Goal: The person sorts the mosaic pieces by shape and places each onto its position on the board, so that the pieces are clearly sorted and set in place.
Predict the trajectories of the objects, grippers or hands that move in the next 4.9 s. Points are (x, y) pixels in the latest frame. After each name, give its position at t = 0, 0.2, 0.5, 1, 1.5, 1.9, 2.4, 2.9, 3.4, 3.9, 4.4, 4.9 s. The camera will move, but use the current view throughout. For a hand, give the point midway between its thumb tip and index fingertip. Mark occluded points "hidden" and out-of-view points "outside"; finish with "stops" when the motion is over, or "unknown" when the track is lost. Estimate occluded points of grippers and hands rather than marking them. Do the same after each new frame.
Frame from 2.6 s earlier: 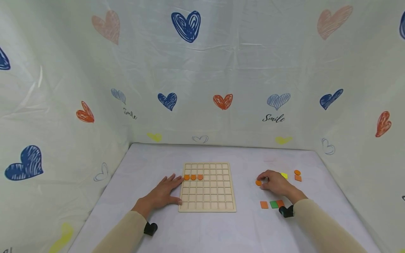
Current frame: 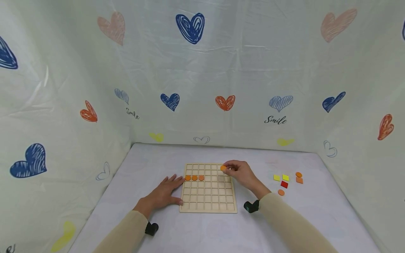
orange round piece: (223, 168) (221, 169) (216, 169) (211, 172) (209, 176) stops
right hand: (221, 171) (219, 171) (214, 173) (208, 175) (206, 178) (205, 179) (205, 179) (205, 178) (206, 177) (208, 176) (212, 175) (218, 174)

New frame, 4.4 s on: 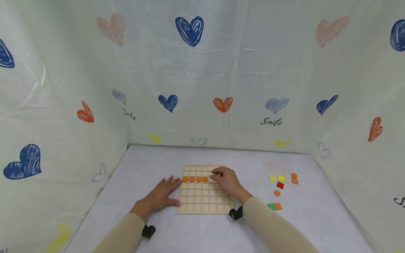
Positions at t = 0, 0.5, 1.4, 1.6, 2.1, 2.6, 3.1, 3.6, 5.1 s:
light orange round piece: (277, 193) (277, 193) (277, 193) (277, 193) (277, 193) (277, 193) (277, 192) (277, 192) (249, 176)
right hand: (209, 176) (215, 175) (236, 174) (242, 174) (262, 179) (279, 192) (279, 195) (278, 195) (249, 177)

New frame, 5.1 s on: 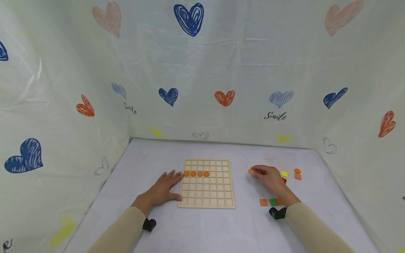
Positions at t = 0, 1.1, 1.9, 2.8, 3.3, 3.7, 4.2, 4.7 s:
light orange round piece: (251, 171) (228, 163) (218, 166) (214, 171) (213, 173) stops
right hand: (251, 173) (227, 165) (215, 168) (211, 173) stops

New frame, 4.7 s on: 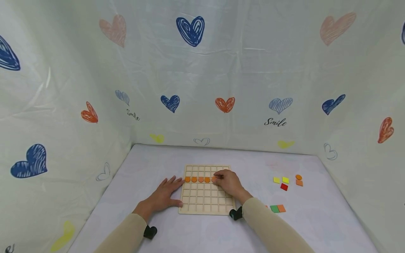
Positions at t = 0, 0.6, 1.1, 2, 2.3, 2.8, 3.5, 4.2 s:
right hand: (211, 180) (215, 174) (232, 168) (283, 165) (296, 169) (302, 176) (294, 176) (294, 177)

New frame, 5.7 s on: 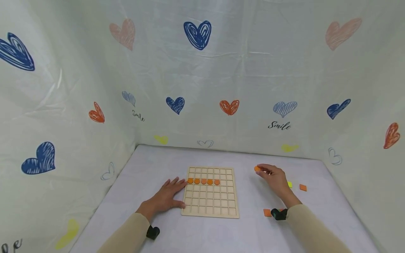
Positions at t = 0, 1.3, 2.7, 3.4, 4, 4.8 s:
orange round piece: (257, 169) (234, 172) (223, 182) stops
right hand: (257, 170) (232, 174) (222, 183) (222, 184) (222, 183) (228, 179)

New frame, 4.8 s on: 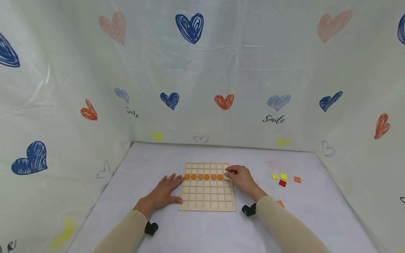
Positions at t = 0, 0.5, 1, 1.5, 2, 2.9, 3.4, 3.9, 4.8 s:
orange square piece: hidden (263, 205) (263, 205) (263, 205) (263, 205) (256, 193) (255, 190) (250, 178) (233, 172)
right hand: (224, 174) (234, 173) (252, 179) (258, 189) (260, 206) (255, 195) (254, 193) (251, 181) (233, 174)

